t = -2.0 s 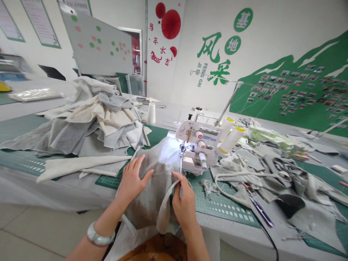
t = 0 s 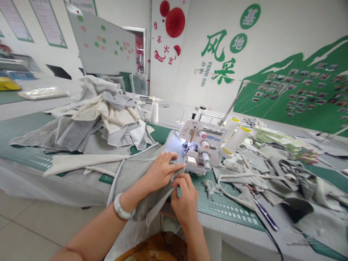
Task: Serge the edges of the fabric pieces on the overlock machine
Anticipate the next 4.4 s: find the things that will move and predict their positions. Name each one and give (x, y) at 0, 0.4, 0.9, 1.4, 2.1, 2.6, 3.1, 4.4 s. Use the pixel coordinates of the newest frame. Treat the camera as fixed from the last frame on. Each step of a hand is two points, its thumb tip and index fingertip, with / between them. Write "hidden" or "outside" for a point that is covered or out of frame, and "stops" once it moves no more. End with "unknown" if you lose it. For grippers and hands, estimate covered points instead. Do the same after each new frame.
gray fabric piece: (141, 174) (142, 173) (149, 182) (152, 181) (148, 168) (149, 163) (149, 157) (151, 154)
left hand: (174, 169)/(185, 166) (172, 167)/(184, 165) (174, 165)/(180, 162) (174, 161)/(179, 157) (180, 166)/(183, 161) (175, 169)/(186, 167) (172, 164)/(185, 165) (177, 166)/(185, 165)
right hand: (178, 188)/(173, 189) (177, 188)/(172, 189) (178, 190)/(172, 191) (180, 192)/(174, 192) (177, 191)/(175, 198) (173, 200)/(170, 204) (166, 191)/(165, 200) (168, 178)/(162, 180)

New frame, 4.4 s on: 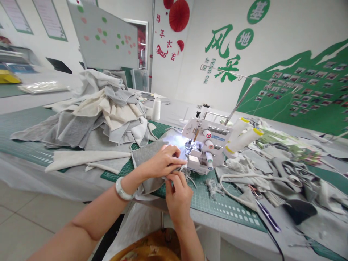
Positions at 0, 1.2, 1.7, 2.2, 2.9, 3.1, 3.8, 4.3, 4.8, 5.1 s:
gray fabric piece: (153, 152) (157, 149) (157, 148) (156, 148) (156, 149) (156, 148) (157, 144) (159, 140) stops
left hand: (180, 166)/(188, 164) (171, 166)/(188, 163) (171, 167)/(190, 164) (170, 167)/(189, 164) (169, 167)/(187, 164) (170, 167)/(186, 162) (169, 164)/(179, 159) (168, 159)/(177, 154) (167, 156)/(175, 152) (167, 156)/(174, 152)
right hand: (171, 178)/(165, 179) (172, 181)/(172, 171) (183, 170)/(181, 174) (184, 171)/(181, 174) (187, 169)/(183, 174) (188, 167)/(183, 173) (186, 166)/(184, 163) (171, 167)/(171, 157) stops

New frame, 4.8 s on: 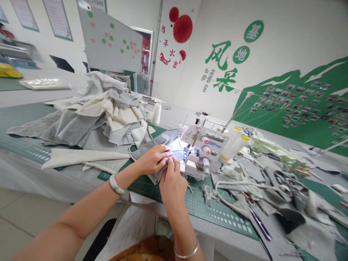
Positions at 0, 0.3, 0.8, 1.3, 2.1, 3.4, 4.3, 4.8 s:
gray fabric piece: (158, 142) (157, 143) (155, 149) (155, 162) (153, 188) (159, 190) (158, 188) (156, 184)
left hand: (166, 159)/(174, 156) (166, 160)/(172, 156) (168, 167)/(171, 160) (155, 192)/(153, 167) (149, 250)/(154, 242) (196, 123)/(196, 123) (195, 123)/(193, 128) outside
right hand: (168, 169)/(169, 159) (169, 169)/(169, 160) (173, 169)/(170, 166) (178, 173)/(174, 166) (182, 177)/(177, 169) (187, 176)/(178, 169) (182, 172)/(177, 170) (184, 174)/(177, 169)

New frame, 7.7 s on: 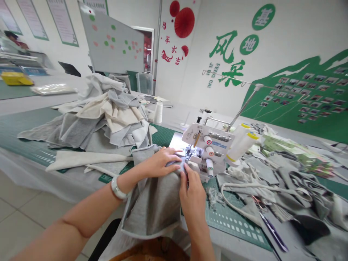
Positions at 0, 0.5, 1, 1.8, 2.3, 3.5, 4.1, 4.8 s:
gray fabric piece: (154, 194) (153, 195) (153, 193) (153, 197) (153, 196) (156, 190) (157, 184) (157, 177)
right hand: (183, 174)/(183, 164) (182, 172)/(182, 164) (182, 172)/(184, 164) (182, 177)/(182, 165) (180, 183)/(180, 170) stops

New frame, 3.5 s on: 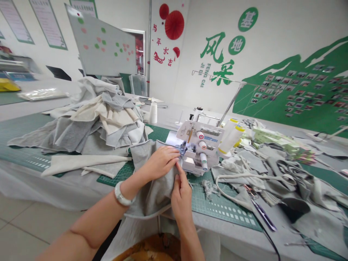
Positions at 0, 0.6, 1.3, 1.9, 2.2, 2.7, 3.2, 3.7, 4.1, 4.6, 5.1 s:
gray fabric piece: (154, 185) (155, 179) (154, 173) (150, 151) (150, 151) (151, 148) (153, 146) (155, 145) (156, 145) (158, 147) (159, 149)
left hand: (178, 159)/(182, 157) (178, 157)/(183, 154) (176, 156)/(181, 153) (177, 158)/(182, 154) (177, 160)/(180, 158) (177, 169)/(181, 159) (170, 167)/(181, 162) (162, 165)/(172, 165) (159, 162)/(161, 164) (152, 162)/(155, 166) (147, 164)/(150, 168)
right hand: (177, 175)/(175, 163) (177, 175)/(176, 162) (175, 175)/(174, 161) (173, 177)/(174, 161) (173, 177)/(173, 168) (173, 183)/(169, 179) (175, 181)/(175, 172) (173, 172)/(170, 168) (171, 164)/(168, 164) (171, 168)/(165, 165) (171, 169)/(165, 167)

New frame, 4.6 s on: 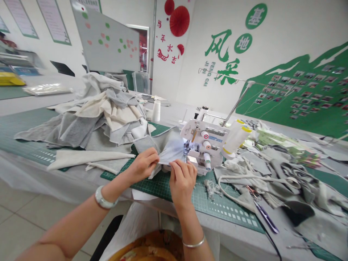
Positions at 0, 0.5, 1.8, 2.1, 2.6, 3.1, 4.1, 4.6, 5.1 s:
gray fabric piece: (162, 146) (163, 148) (164, 147) (163, 149) (162, 152) (154, 158) (160, 168) (158, 170) (162, 170)
left hand: (155, 160)/(159, 164) (150, 162)/(153, 166) (155, 160)/(167, 158) (161, 165)/(167, 164) (167, 173)/(168, 176) (181, 160)/(184, 161) (179, 147)/(179, 148) unknown
right hand: (174, 167)/(169, 164) (175, 168)/(169, 166) (168, 167)/(168, 159) (169, 167)/(169, 159) (173, 170)/(170, 165) (176, 168)/(172, 170) (180, 171)/(174, 169) (181, 173)/(174, 173) (181, 173)/(175, 174)

